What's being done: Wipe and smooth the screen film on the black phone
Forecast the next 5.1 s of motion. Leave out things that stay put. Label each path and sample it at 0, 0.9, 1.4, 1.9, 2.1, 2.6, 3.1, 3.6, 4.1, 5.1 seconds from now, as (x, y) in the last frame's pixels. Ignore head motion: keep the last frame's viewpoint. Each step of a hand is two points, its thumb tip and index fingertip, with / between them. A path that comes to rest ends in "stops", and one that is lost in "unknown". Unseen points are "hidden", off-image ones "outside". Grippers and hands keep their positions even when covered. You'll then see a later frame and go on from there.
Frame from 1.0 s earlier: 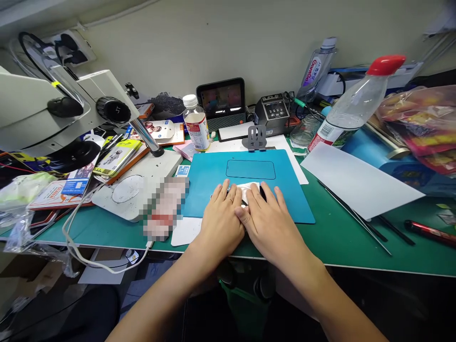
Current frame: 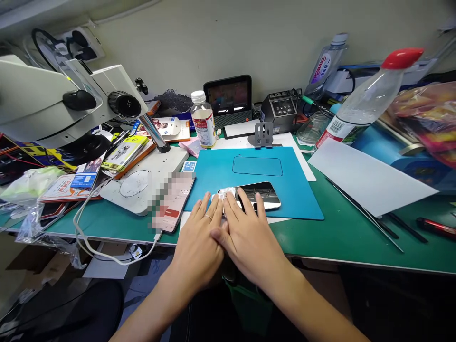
white wiping cloth: (225, 197) (226, 199) (229, 197) (239, 189) (243, 202) (256, 191) (259, 186) (264, 194) (264, 194) (271, 196)
left hand: (224, 220)/(230, 202) (225, 223)/(229, 202) (232, 225)/(233, 202) (244, 218)/(241, 196) (248, 219)/(244, 196) (259, 215)/(255, 192) (264, 211)/(258, 188) (270, 217)/(266, 191) (268, 222)/(268, 196) (274, 228)/(272, 199)
right hand: (211, 225)/(221, 194) (215, 228)/(221, 197) (222, 232)/(226, 199) (235, 221)/(238, 193) (238, 224)/(244, 196) (249, 220)/(251, 192) (256, 214)/(258, 189) (258, 217)/(261, 192) (257, 223)/(259, 194) (264, 233)/(266, 201)

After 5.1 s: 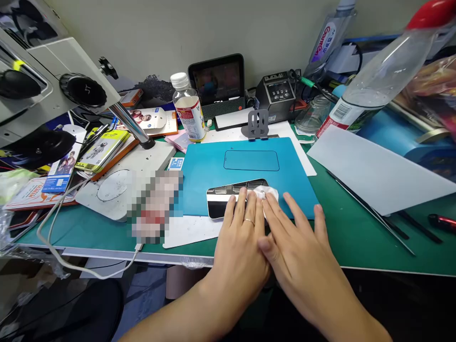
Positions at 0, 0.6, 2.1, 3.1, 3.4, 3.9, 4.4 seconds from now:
white wiping cloth: (264, 196) (273, 190) (220, 196) (237, 188) (259, 187) (257, 190) (239, 206)
left hand: (269, 232)/(266, 199) (275, 222)/(273, 191) (213, 239)/(218, 202) (240, 225)/(236, 192) (268, 221)/(261, 187) (265, 226)/(258, 191) (245, 229)/(235, 199)
right hand: (256, 239)/(260, 201) (262, 224)/(266, 192) (202, 245)/(210, 200) (225, 226)/(230, 192) (251, 222)/(253, 190) (247, 226)/(251, 191) (248, 231)/(245, 198)

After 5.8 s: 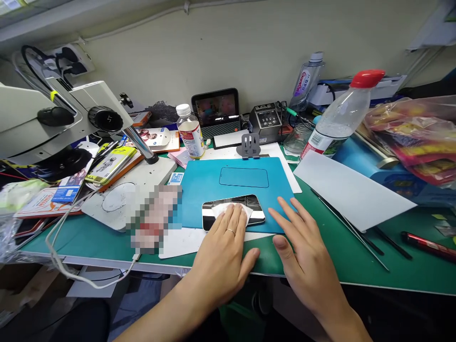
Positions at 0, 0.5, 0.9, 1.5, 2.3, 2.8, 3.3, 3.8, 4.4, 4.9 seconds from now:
white wiping cloth: (234, 213) (206, 223) (242, 207) (209, 220) (227, 212) (211, 210) (244, 211) (247, 201) (242, 198) (236, 196)
left hand: (256, 245)/(245, 210) (225, 253)/(223, 219) (273, 239)/(258, 206) (231, 248)/(229, 215) (246, 241)/(243, 211) (239, 239)/(232, 208) (275, 242)/(263, 212) (281, 229)/(263, 200) (274, 226)/(257, 198) (264, 227)/(254, 198)
right hand: (272, 238)/(267, 209) (269, 239)/(267, 206) (270, 240)/(268, 205) (266, 239)/(267, 204) (264, 238)/(266, 204) (267, 239)/(267, 203) (276, 242)/(270, 203) (275, 245)/(269, 205) (274, 246)/(268, 205) (269, 248)/(267, 205)

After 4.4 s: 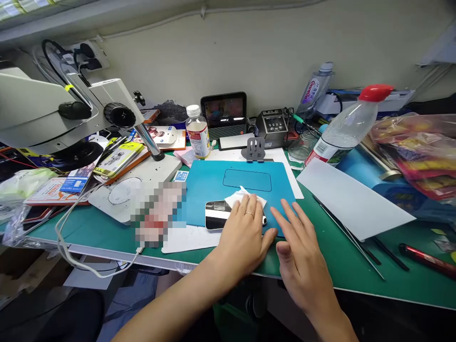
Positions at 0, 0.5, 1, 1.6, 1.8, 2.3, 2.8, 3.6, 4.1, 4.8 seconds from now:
white wiping cloth: (245, 199) (239, 197) (204, 210) (242, 202) (219, 213) (245, 199) (209, 210) (249, 207) (244, 194) (239, 198)
left hand: (275, 229)/(259, 201) (265, 228)/(257, 200) (228, 246)/(221, 212) (280, 241)/(257, 204) (256, 257)/(237, 214) (279, 237)/(257, 200) (233, 247)/(226, 212) (277, 240)/(270, 214) (272, 221)/(261, 198) (272, 223)/(257, 199)
right hand: (275, 247)/(270, 208) (270, 249)/(269, 208) (274, 249)/(269, 208) (271, 244)/(268, 206) (270, 245)/(266, 207) (270, 245)/(269, 207) (268, 244)/(270, 206) (275, 230)/(277, 203) (270, 238)/(273, 205) (271, 243)/(271, 207)

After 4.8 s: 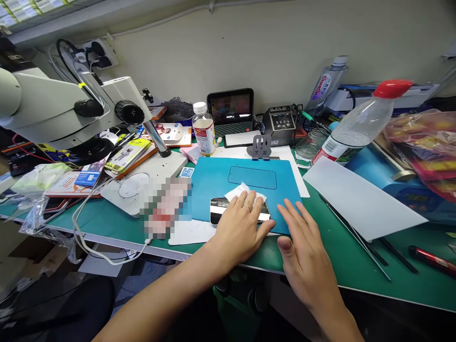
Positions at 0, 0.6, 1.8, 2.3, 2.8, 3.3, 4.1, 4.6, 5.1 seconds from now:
white wiping cloth: (244, 196) (249, 195) (207, 212) (206, 214) (211, 214) (217, 212) (236, 205) (248, 210) (248, 214)
left hand: (277, 222)/(263, 197) (279, 222)/(267, 199) (231, 245)/(223, 212) (230, 247)/(222, 212) (237, 247)/(228, 212) (247, 241)/(235, 208) (277, 247)/(254, 207) (280, 254)/(268, 212) (284, 257)/(269, 218)

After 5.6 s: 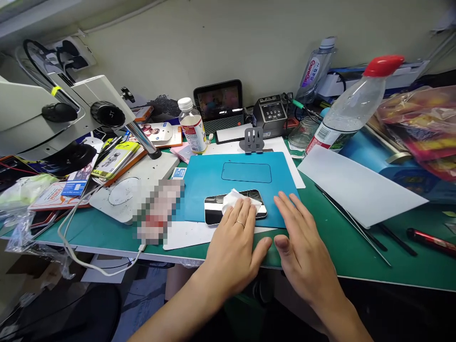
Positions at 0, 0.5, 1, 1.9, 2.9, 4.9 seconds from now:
white wiping cloth: (240, 202) (235, 205) (251, 200) (207, 208) (216, 196) (220, 204)
left hand: (271, 232)/(257, 201) (267, 241)/(254, 206) (277, 233)/(267, 203) (234, 234)/(223, 204) (250, 225)/(231, 197) (239, 244)/(243, 213)
right hand: (272, 241)/(272, 196) (272, 241)/(272, 198) (270, 238)/(271, 197) (269, 235)/(270, 196) (262, 234)/(267, 197) (192, 237)/(209, 202)

